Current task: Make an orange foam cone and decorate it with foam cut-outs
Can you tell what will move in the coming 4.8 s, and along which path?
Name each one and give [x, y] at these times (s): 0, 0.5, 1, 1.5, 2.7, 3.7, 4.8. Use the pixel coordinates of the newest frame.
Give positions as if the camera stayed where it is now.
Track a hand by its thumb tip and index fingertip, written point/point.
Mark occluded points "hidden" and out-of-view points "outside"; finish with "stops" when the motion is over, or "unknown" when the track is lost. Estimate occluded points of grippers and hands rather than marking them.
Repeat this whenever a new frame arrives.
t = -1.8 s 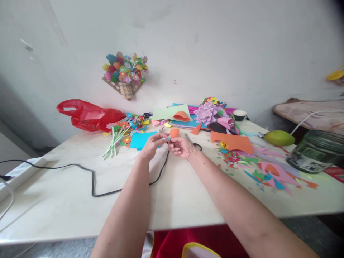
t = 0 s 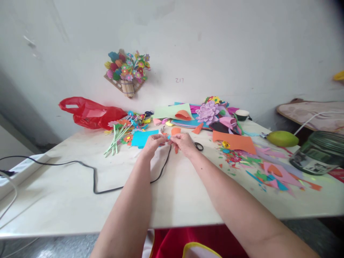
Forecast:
left hand: [167, 138]/[167, 138] [164, 138]/[167, 140] [165, 138]/[166, 141] [167, 139]/[166, 141] [167, 139]/[166, 140] [166, 138]/[166, 139] [145, 134]/[144, 135]
right hand: [170, 137]/[170, 142] [169, 139]/[166, 139] [170, 139]/[165, 141] [172, 134]/[172, 140] [169, 135]/[172, 140] [169, 134]/[171, 139] [163, 136]/[161, 130]

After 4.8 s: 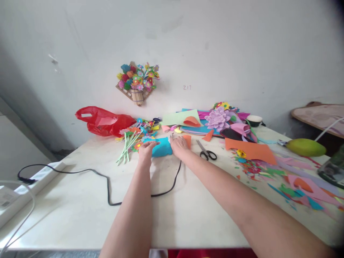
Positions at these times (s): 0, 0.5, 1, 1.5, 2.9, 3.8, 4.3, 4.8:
white hot glue gun: [173, 138] [173, 133] [195, 126] [200, 135] hidden [198, 136] stops
left hand: [157, 142]/[156, 143] [156, 147]/[156, 148] [162, 146]/[162, 146] [182, 148]/[183, 150] [182, 145]/[183, 152] [186, 147]/[184, 147] [186, 147]/[183, 148] [184, 145]/[181, 148]
right hand: [174, 144]/[171, 137] [183, 136]/[176, 129] [190, 135]/[190, 131] [190, 145]/[190, 138] unknown

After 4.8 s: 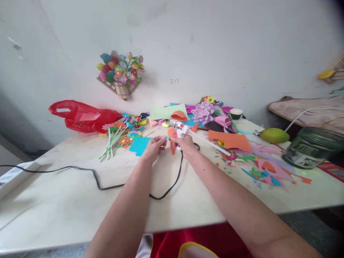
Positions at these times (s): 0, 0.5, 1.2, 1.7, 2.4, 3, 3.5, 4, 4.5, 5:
small blue foam cut-out: [167, 138] [153, 133] [155, 135] stops
left hand: [167, 138]/[165, 141] [157, 134]/[156, 136] [158, 135]/[158, 136] stops
right hand: [170, 136]/[173, 134] [173, 135]/[174, 139] [173, 139]/[176, 144] stops

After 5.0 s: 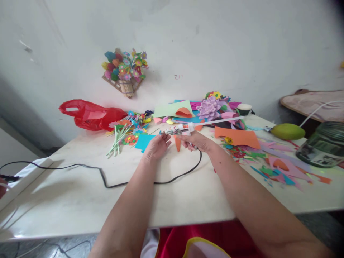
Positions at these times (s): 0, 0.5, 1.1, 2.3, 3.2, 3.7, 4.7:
white hot glue gun: [183, 130] [184, 129] [184, 129] [197, 120] [202, 120] stops
small blue foam cut-out: [160, 133] [161, 132] [160, 132] [175, 130] [179, 134] stops
left hand: [164, 133]/[164, 134] [164, 133]/[164, 134] [163, 132]/[163, 134] [175, 129]/[171, 130] [177, 131]/[176, 133] [177, 130]/[177, 132] [175, 130]/[176, 128]
right hand: [177, 137]/[181, 142] [177, 137]/[181, 140] [177, 136]/[183, 142] [189, 119]/[191, 124] [193, 118]/[194, 122] stops

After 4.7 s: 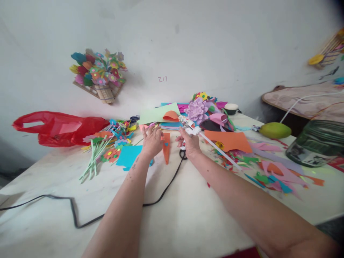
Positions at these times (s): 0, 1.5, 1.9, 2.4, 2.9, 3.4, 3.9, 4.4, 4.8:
orange foam cone: [166, 145] [166, 143] [165, 136] [167, 134] [173, 137] [172, 141] [172, 142] stops
small blue foam cut-out: [167, 144] hidden [161, 140] [162, 140] [169, 142] [169, 143] [170, 143] [169, 145] [169, 146]
left hand: [162, 139]/[163, 137] [171, 144]/[154, 136] [167, 144]/[156, 135] [171, 143]/[161, 138] [177, 146]/[168, 135] [174, 139]/[172, 145] [167, 134]/[168, 136] [173, 141]/[172, 149] [172, 142]/[171, 150]
right hand: [181, 127]/[181, 130] [174, 134]/[176, 136] [175, 133]/[177, 134] [181, 126]/[185, 125] [179, 130]/[183, 126] [180, 129]/[183, 125] [180, 130]/[182, 126] [178, 131]/[181, 127] [177, 131]/[180, 128]

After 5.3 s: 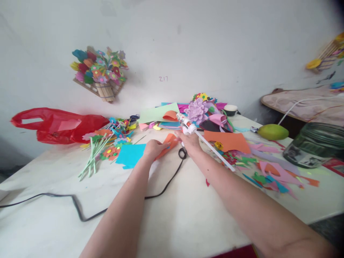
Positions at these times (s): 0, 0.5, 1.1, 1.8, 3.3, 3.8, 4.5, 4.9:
white hot glue gun: [187, 125] [183, 127] [179, 127] [178, 126] [176, 130] stops
left hand: [171, 143]/[163, 149] [167, 141]/[164, 143] [169, 153]/[169, 143] [173, 157]/[173, 147] [169, 155]/[169, 141] [173, 158]/[174, 144] [170, 156]/[172, 147] [170, 156]/[171, 147]
right hand: [176, 131]/[179, 129] [173, 134]/[175, 133] [170, 134]/[172, 131] [168, 133]/[171, 131] [168, 136]/[169, 135] stops

